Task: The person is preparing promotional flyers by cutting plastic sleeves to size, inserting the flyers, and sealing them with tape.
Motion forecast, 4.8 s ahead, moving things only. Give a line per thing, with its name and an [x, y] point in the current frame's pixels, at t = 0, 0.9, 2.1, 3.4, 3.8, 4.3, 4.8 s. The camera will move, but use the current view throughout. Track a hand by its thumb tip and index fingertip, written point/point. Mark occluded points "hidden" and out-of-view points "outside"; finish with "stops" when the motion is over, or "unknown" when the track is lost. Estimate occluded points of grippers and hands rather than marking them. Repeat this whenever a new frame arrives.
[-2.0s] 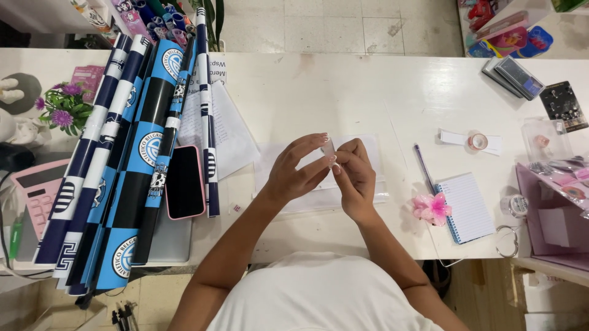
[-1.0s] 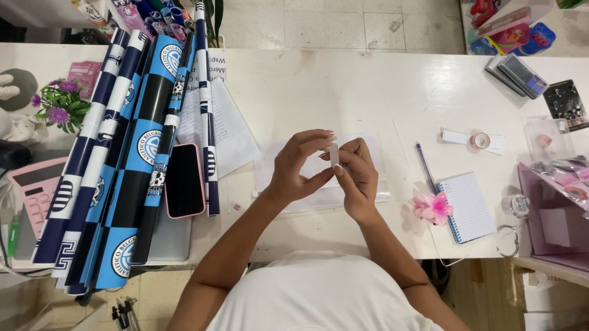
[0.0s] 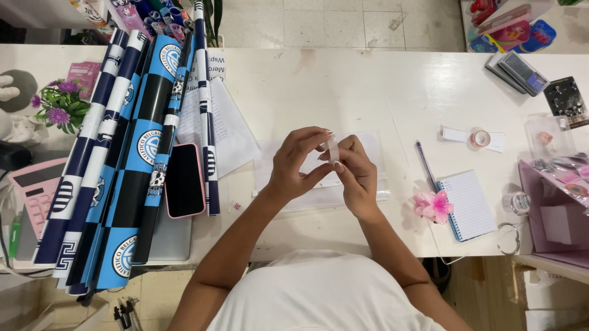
left hand: [336, 164]/[329, 137] [337, 161]/[330, 137] [339, 164]/[331, 138] [341, 164]/[333, 141] [347, 167]/[342, 145] [343, 165]/[337, 141] [351, 174]/[345, 149]
right hand: [333, 162]/[317, 154] [336, 159]/[318, 154] [337, 160]/[320, 157] [336, 160]/[321, 158] [339, 157]/[332, 172] [359, 152]/[327, 163] [341, 153]/[331, 173]

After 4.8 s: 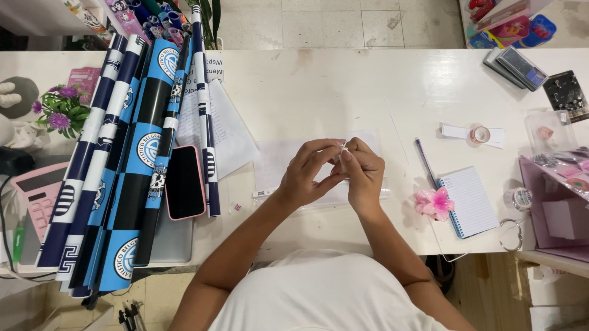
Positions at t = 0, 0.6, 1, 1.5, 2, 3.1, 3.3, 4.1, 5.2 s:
clear tape roll: [341, 154] [324, 151] [323, 150] [324, 147] [320, 149] [314, 157] [318, 155] [333, 159] [342, 153]
left hand: [349, 173]/[342, 148] [329, 156]/[326, 138] [325, 147]/[323, 142] [322, 140]/[320, 141] [318, 139]/[316, 136] [293, 122]/[297, 124] [279, 116]/[284, 119] [313, 135]/[313, 124] [329, 150]/[341, 119]
right hand: [339, 152]/[330, 172] [317, 170]/[311, 156] [315, 161]/[320, 162] [318, 155]/[324, 157] [314, 159]/[320, 162] [311, 163]/[312, 168] [318, 163]/[312, 166] [345, 167]/[334, 172] [351, 171]/[337, 158]

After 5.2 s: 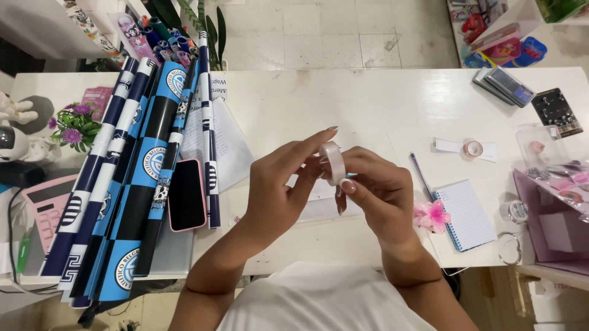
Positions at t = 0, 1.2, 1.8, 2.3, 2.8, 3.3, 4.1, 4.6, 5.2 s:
clear tape roll: [333, 164] [332, 174] [333, 179] [326, 174] [329, 176] [329, 175] [324, 173] [324, 174] [328, 167]
left hand: [322, 160]/[331, 132] [313, 172]/[323, 153] [311, 178]/[326, 155] [306, 171]/[319, 147] [313, 168]/[328, 149] [314, 168]/[325, 147] [313, 168]/[319, 145] [307, 168]/[317, 147] [311, 153]/[325, 139]
right hand: [342, 181]/[329, 168] [348, 188]/[327, 179] [347, 195]/[328, 186] [336, 192]/[319, 180] [338, 185]/[323, 181] [339, 185]/[325, 175] [339, 182]/[323, 175] [336, 189]/[325, 176] [341, 177]/[331, 170]

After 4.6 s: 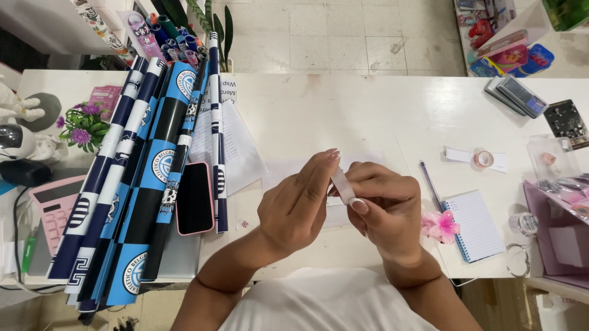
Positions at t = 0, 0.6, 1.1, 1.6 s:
left hand: [325, 179]/[338, 159] [331, 165]/[347, 151] [333, 167]/[347, 149] [328, 184]/[339, 168]
right hand: [354, 202]/[343, 187] [361, 190]/[349, 181] [350, 187]/[355, 166] [370, 195]/[374, 193]

